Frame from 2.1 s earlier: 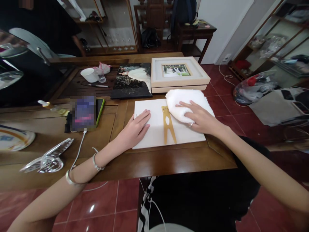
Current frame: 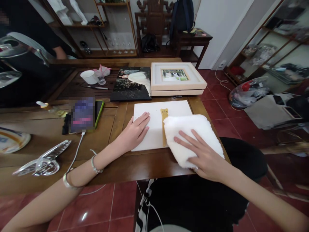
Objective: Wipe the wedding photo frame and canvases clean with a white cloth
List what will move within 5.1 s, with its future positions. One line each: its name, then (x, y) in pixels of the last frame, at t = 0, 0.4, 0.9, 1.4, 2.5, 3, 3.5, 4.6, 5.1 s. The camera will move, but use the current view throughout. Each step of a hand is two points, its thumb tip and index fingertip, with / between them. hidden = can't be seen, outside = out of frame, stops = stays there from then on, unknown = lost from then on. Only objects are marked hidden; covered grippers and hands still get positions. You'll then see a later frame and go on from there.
white cloth: (192, 139) (184, 125) (178, 104) (186, 142) (173, 113) (177, 155) (174, 118) (164, 143) (177, 132)
left hand: (148, 128)/(152, 118) (147, 128)/(152, 118) (147, 127)/(152, 118) (147, 128)/(152, 118) (147, 128)/(151, 118) (147, 128)/(151, 118) (146, 128)/(152, 118) (143, 120)/(146, 110) (146, 126)/(151, 117)
right hand: (195, 159)/(189, 166) (186, 142)/(178, 144) (170, 113)/(168, 114) (189, 162)/(185, 169) (169, 128)/(159, 126) (178, 178)/(173, 183) (174, 134)/(164, 133) (169, 167)/(161, 170) (184, 150)/(174, 153)

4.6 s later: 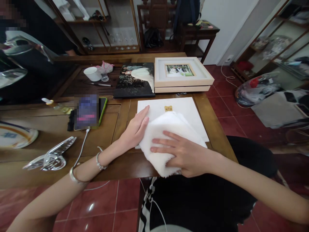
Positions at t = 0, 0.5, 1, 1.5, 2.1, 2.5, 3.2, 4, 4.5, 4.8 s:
white cloth: (170, 141) (184, 130) (163, 101) (178, 101) (196, 105) (206, 144) (191, 101) (196, 125) (185, 104) (193, 132)
left hand: (148, 117)/(151, 107) (151, 124)/(155, 114) (152, 124)/(157, 117) stops
right hand: (175, 166)/(167, 169) (191, 149)/(180, 152) (161, 112)/(156, 113) (174, 110)/(170, 109) (196, 119)/(194, 122) (218, 166)/(210, 172) (189, 113)/(185, 115) (199, 143)/(194, 147) (179, 116)/(173, 115) (193, 152)/(186, 157)

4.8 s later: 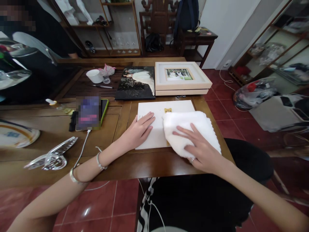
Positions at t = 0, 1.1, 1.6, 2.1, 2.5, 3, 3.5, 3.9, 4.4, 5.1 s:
white cloth: (191, 133) (178, 102) (180, 128) (179, 131) (173, 108) (173, 104) (176, 121) (173, 145) (173, 144) (172, 105)
right hand: (191, 153)/(184, 157) (169, 111)/(166, 112) (178, 146)/(169, 147) (177, 150)/(167, 149) (167, 121)/(159, 116) (166, 115)/(159, 112) (172, 138)/(164, 138) (174, 169)/(170, 172) (182, 167)/(176, 171) (171, 116)/(169, 118)

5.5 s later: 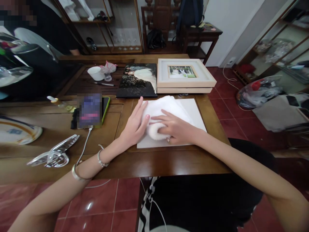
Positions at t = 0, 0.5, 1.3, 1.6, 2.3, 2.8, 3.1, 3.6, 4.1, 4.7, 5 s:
white cloth: (165, 117) (173, 138) (181, 102) (198, 104) (198, 125) (184, 105) (185, 133) (190, 118) (173, 110) (180, 146) (190, 120)
left hand: (149, 116)/(150, 101) (153, 120)/(156, 109) (156, 126)/(158, 114) (156, 127)/(159, 115) (157, 127)/(159, 115) (157, 127)/(158, 115) (154, 126)/(158, 115) (154, 126)/(158, 115) (151, 117)/(151, 104) (153, 120)/(154, 110) (153, 124)/(156, 113)
right hand: (167, 136)/(160, 137) (184, 159)/(176, 165) (176, 110)/(173, 111) (193, 115)/(193, 117) (199, 139)/(192, 140) (174, 118)/(168, 116) (182, 155)/(174, 157) (183, 133)/(177, 131) (167, 125)/(159, 122) (189, 172)/(182, 175) (189, 138)/(185, 139)

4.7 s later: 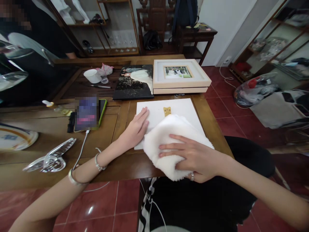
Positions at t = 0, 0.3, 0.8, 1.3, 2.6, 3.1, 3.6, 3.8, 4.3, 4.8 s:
white cloth: (176, 146) (184, 119) (166, 109) (199, 122) (230, 144) (201, 202) (235, 101) (188, 115) (185, 125) (185, 125)
white wedding portrait panel: (167, 113) (167, 113) (167, 113) (167, 113) (182, 96) (149, 150) (133, 158) (129, 155) (126, 143) (124, 134)
left hand: (148, 121)/(150, 111) (149, 125)/(152, 114) (140, 116)/(143, 106) (137, 110)/(134, 101) (133, 107)/(128, 91) (104, 186)/(105, 176) (102, 200)/(107, 177) (103, 193)/(104, 170) (109, 168)/(101, 152) (101, 153)/(100, 140)
right hand: (184, 171)/(177, 174) (184, 137)/(180, 139) (160, 126)/(153, 125) (195, 139)/(198, 145) (197, 142)/(199, 142) (183, 151)/(179, 139) (208, 130)/(213, 145) (184, 131)/(185, 139) (145, 101)/(145, 96) (137, 95)/(131, 88)

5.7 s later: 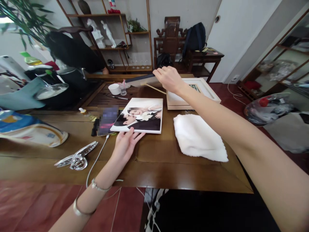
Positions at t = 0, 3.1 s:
white cloth: (198, 137) (205, 137)
white wedding portrait panel: (141, 116) (166, 97)
right hand: (160, 74)/(155, 75) (211, 151)/(206, 146)

